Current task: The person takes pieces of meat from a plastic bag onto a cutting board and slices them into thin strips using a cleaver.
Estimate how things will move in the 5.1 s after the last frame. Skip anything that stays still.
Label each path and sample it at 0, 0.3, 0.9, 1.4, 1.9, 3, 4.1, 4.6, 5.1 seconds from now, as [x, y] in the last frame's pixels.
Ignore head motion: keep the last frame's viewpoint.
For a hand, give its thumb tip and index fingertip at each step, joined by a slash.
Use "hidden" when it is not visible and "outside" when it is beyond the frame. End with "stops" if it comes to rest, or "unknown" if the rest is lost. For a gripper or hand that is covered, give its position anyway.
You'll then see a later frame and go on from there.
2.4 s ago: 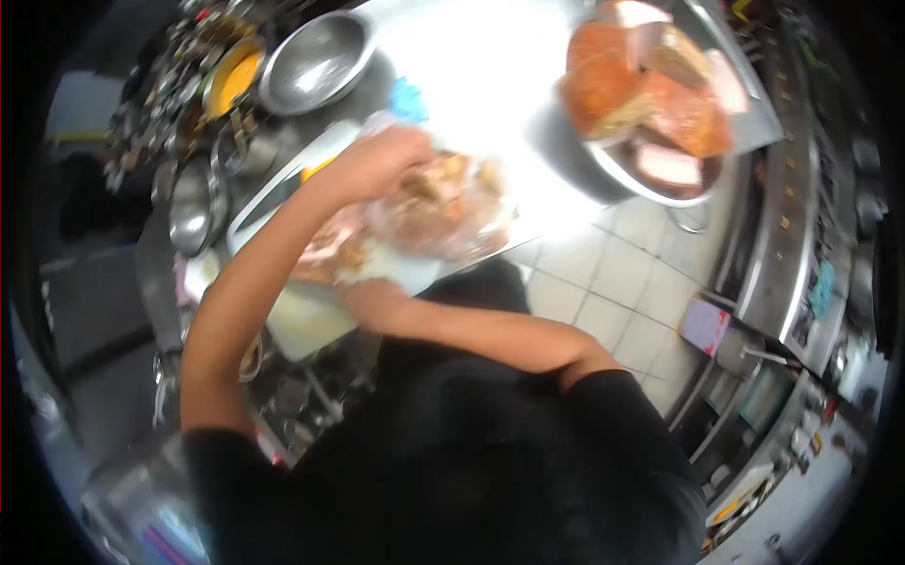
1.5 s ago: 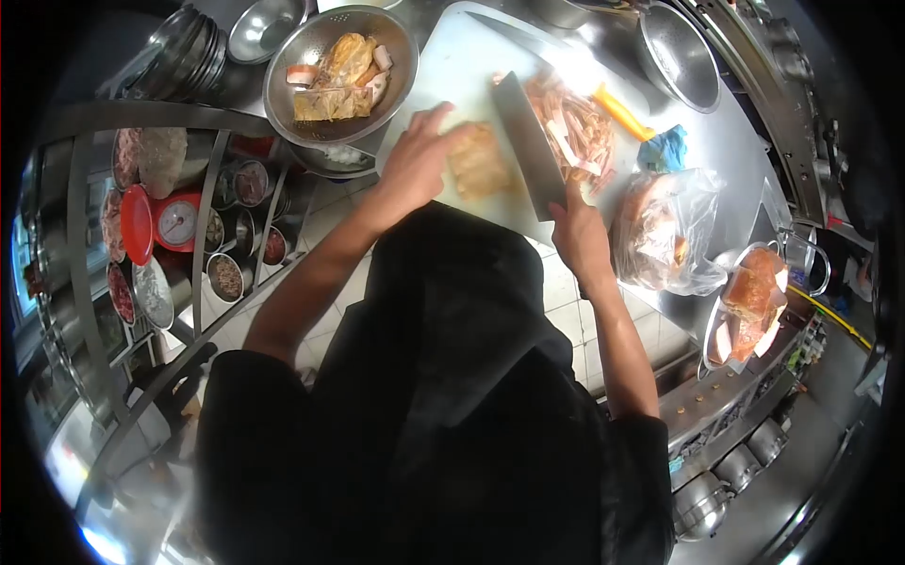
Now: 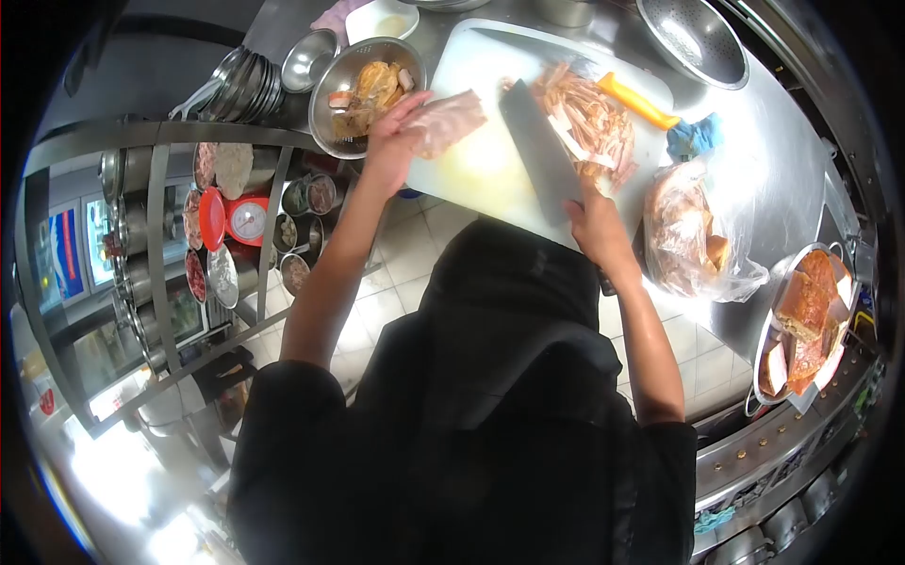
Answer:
steel cleaver: [543, 158] [548, 173] [558, 161] [541, 174] [543, 175] [537, 160] [511, 171] [511, 166] [510, 153]
flat slab of meat: [447, 121] [468, 143] [493, 162] [491, 162] [487, 163] [483, 163] stops
left hand: [423, 133]/[429, 97] [451, 173]/[459, 147] [464, 181]/[488, 162] [459, 180]/[478, 161] [456, 182]/[476, 164] [452, 186]/[464, 169] [453, 185]/[465, 165] [454, 187]/[466, 169] [440, 191]/[454, 178]
right hand: [569, 205]/[578, 182] [583, 245]/[590, 231] [571, 255]/[581, 242] [565, 257]/[575, 241] [561, 257]/[568, 244] [548, 245]/[561, 233] [535, 240]/[544, 226] [537, 237]/[550, 223] [523, 237]/[531, 221]

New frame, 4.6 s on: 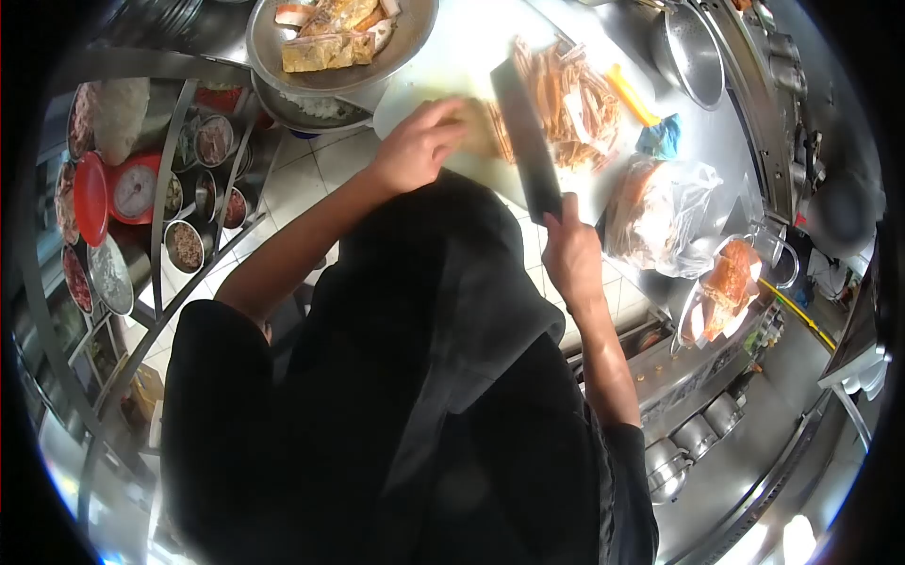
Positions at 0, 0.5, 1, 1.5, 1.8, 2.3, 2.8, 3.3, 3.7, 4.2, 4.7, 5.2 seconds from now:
steel cleaver: [526, 138] [548, 133] [516, 143] [530, 137] [511, 147] [533, 136] [497, 146] [513, 142] [526, 139] [488, 155] [508, 154] [486, 163]
left hand: [446, 147]/[470, 130] [430, 150]/[454, 138] [435, 150]/[454, 140] [436, 150]/[451, 141] [433, 144]/[449, 136] [433, 148]/[448, 142] [436, 148]/[452, 140] [429, 151]/[447, 143] [432, 143]/[447, 136] [428, 147]/[436, 146] [436, 147]/[433, 154] [431, 147]/[440, 151]
right hand: [548, 219]/[563, 206] [550, 223]/[565, 211] [539, 219]/[550, 205] [543, 222]/[557, 209] [538, 221]/[552, 209] [543, 229]/[559, 217] [517, 222]/[532, 210] [528, 229]/[544, 213] [526, 228]/[543, 218] [513, 230]/[528, 217] [521, 241]/[536, 230] [506, 244]/[519, 228]

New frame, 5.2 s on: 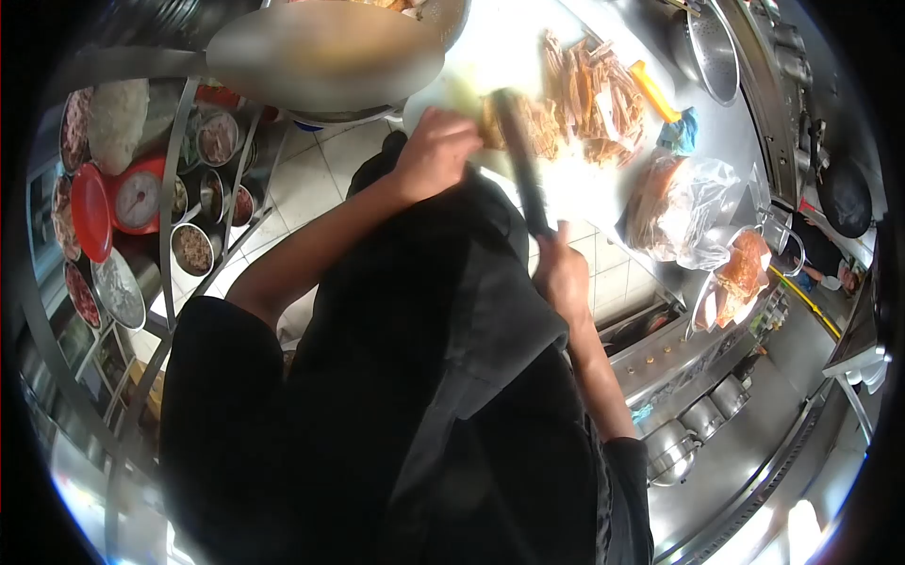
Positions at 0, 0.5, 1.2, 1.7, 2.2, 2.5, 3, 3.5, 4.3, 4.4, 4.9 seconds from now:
steel cleaver: [520, 161] [523, 160] [514, 169] [656, 193] [632, 193] [624, 198] hidden hidden [605, 183] [599, 175] [581, 134]
brown-skinned block of meat: hidden hidden hidden hidden hidden hidden hidden hidden [740, 172] [681, 141] [524, 130]
left hand: [466, 144]/[476, 148] [467, 154]/[475, 155] [459, 152]/[465, 142] [523, 99]/[537, 69] [547, 94]/[554, 70] [573, 72]/[582, 63] [749, 227]/[752, 227] [682, 213]/[690, 211] [728, 181]/[742, 161] [680, 153]/[689, 107] [492, 130]/[503, 103]
right hand: [541, 242]/[554, 226] [541, 242]/[555, 229] [538, 249]/[551, 235] [633, 261]/[640, 255] [627, 256]/[631, 246] [633, 261]/[638, 250] [616, 221]/[622, 196] [614, 240]/[618, 222] [614, 230]/[617, 202] [613, 217]/[613, 196] [604, 215]/[613, 200]

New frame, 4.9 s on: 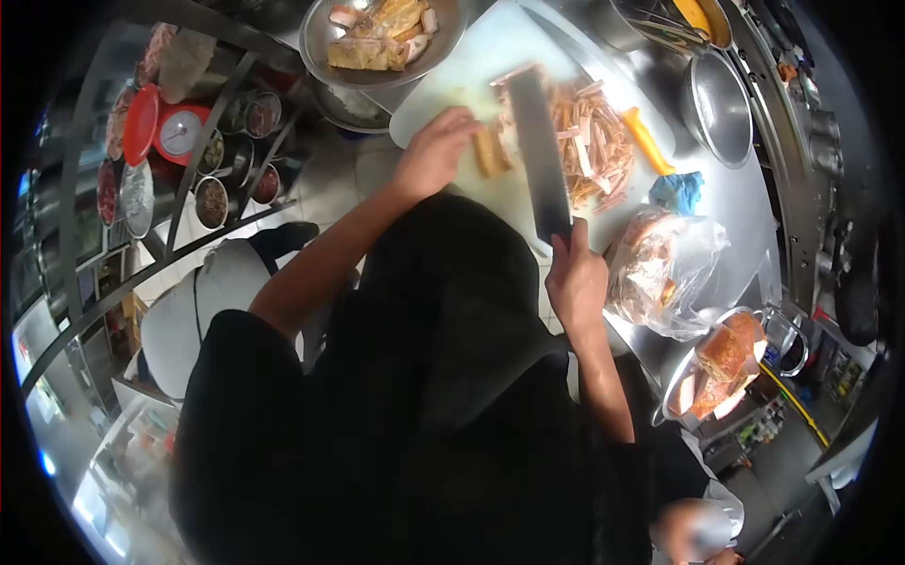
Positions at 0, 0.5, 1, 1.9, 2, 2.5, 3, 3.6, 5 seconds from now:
steel cleaver: [539, 155] [517, 149] [510, 134] [497, 121] [490, 93] [494, 85] [561, 101] [545, 163] [570, 214]
brown-skinned block of meat: [491, 150] [501, 153] [494, 153] [488, 152] [487, 152] [483, 152] [457, 144] hidden [556, 163]
left hand: [460, 145]/[474, 121] [489, 134]/[492, 122] [486, 137]/[489, 122] [475, 140]/[487, 127] [477, 142]/[489, 127] [470, 137]/[489, 127] [434, 138]/[447, 130] [533, 146]/[557, 141] [558, 100]/[561, 87]
right hand: [553, 241]/[566, 227] [542, 222]/[550, 207] [536, 212]/[546, 182] [516, 193]/[528, 174] [506, 171]/[521, 153] [512, 151]/[529, 131] [566, 171]/[582, 155] [566, 208]/[557, 197] [580, 283]/[592, 269]

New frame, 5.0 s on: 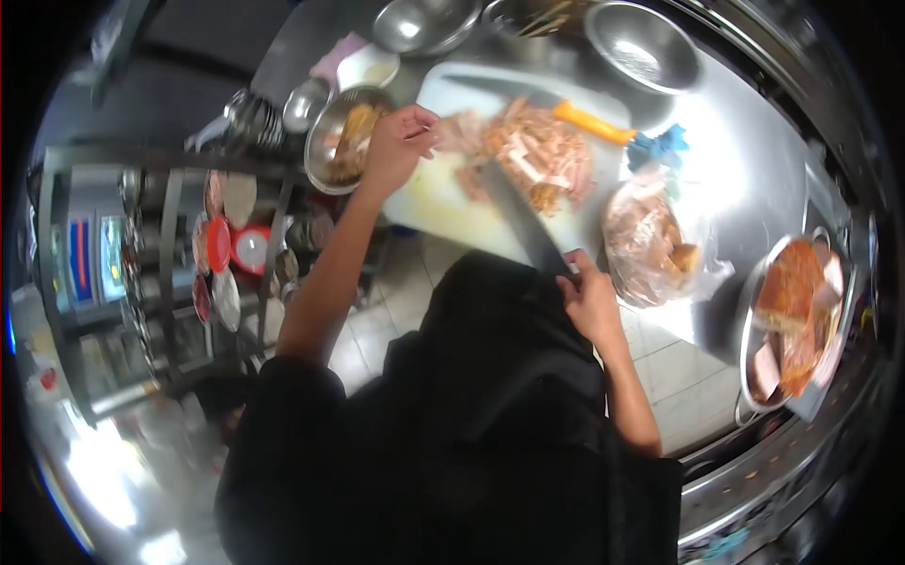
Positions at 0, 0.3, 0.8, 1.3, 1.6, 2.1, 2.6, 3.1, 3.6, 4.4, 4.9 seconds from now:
steel cleaver: [523, 219] [496, 207] [473, 192] [476, 217] [471, 217] [468, 210] [460, 203] [455, 209] [452, 205] [444, 205] [485, 206]
brown-skinned block of meat: [471, 181] [439, 202] [442, 200] [441, 202] [439, 203] [431, 189] [433, 189] [427, 194] hidden hidden hidden
left hand: [440, 135]/[439, 125] [429, 218]/[433, 204] [424, 208]/[426, 203] [427, 210]/[427, 203] [425, 212]/[425, 205] [424, 203]/[420, 195] [421, 203]/[421, 196] [420, 202]/[420, 197] [412, 207]/[412, 204] [370, 183]/[375, 176] [461, 153]/[481, 141]
right hand: [565, 279]/[569, 262] [537, 270]/[541, 249] [505, 257]/[513, 248] [511, 273]/[517, 259] [506, 267]/[509, 250] [501, 266]/[505, 254] [488, 261]/[497, 246] [495, 252]/[497, 241] [492, 252]/[496, 236] [490, 256]/[489, 241] [530, 267]/[521, 255]

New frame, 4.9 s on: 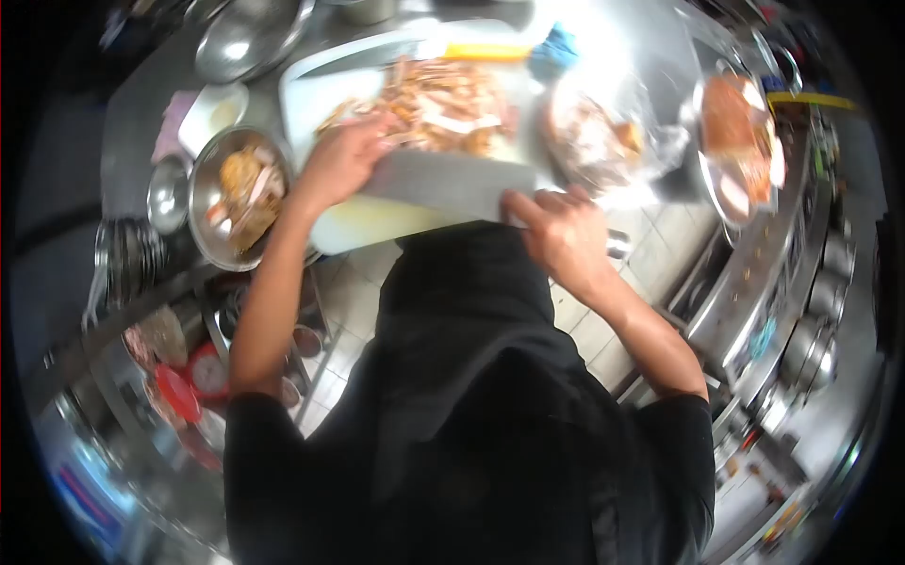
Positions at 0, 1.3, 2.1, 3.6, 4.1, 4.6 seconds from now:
steel cleaver: [450, 184] [494, 228] [479, 223] [400, 199] [396, 207] [393, 199]
small chunk of meat: hidden [627, 135] [633, 138] [344, 210] stops
left hand: [380, 143]/[393, 119] [618, 130]/[621, 124] [602, 126]/[609, 123] [339, 217]/[337, 209] [339, 218]/[336, 211] [330, 249]/[324, 240]
right hand: [531, 220]/[518, 213] [536, 229]/[523, 222] [538, 227]/[518, 216] [463, 246]/[462, 225] [461, 250]/[458, 236] [456, 255]/[453, 236]

